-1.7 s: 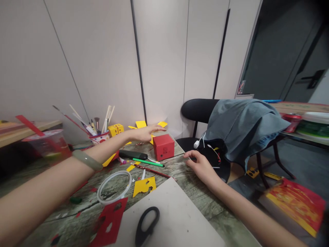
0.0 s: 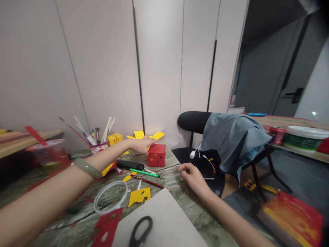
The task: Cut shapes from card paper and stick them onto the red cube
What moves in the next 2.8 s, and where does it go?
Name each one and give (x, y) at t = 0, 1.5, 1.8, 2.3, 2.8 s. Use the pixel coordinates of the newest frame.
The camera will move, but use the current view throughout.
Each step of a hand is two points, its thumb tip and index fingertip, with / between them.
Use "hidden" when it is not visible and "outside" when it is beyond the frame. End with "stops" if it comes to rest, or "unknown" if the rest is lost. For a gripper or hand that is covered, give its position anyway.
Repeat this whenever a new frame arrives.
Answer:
yellow card box template: (147, 137) (147, 137) (147, 137) (139, 136) (148, 128)
white cutting board: (160, 224) (127, 219) (99, 220) (89, 208) (102, 198)
yellow card scrap with cutouts: (139, 196) (135, 186) (118, 174) (117, 169) (117, 169)
left hand: (154, 150)/(157, 145) outside/(81, 193) (68, 207)/(79, 188) (72, 230)/(90, 195) (91, 232)/(111, 208)
right hand: (178, 168)/(177, 165) (140, 202)/(139, 191) (122, 180)/(123, 175) (129, 139)/(130, 136) (143, 125)/(144, 123)

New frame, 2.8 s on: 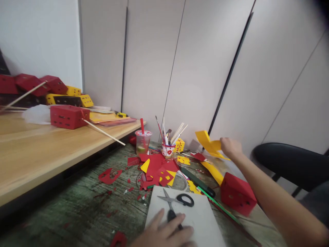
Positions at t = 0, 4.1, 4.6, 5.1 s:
yellow card box template: (211, 145) hidden outside outside
left hand: outside/(199, 245) (181, 244)/(190, 219) unknown

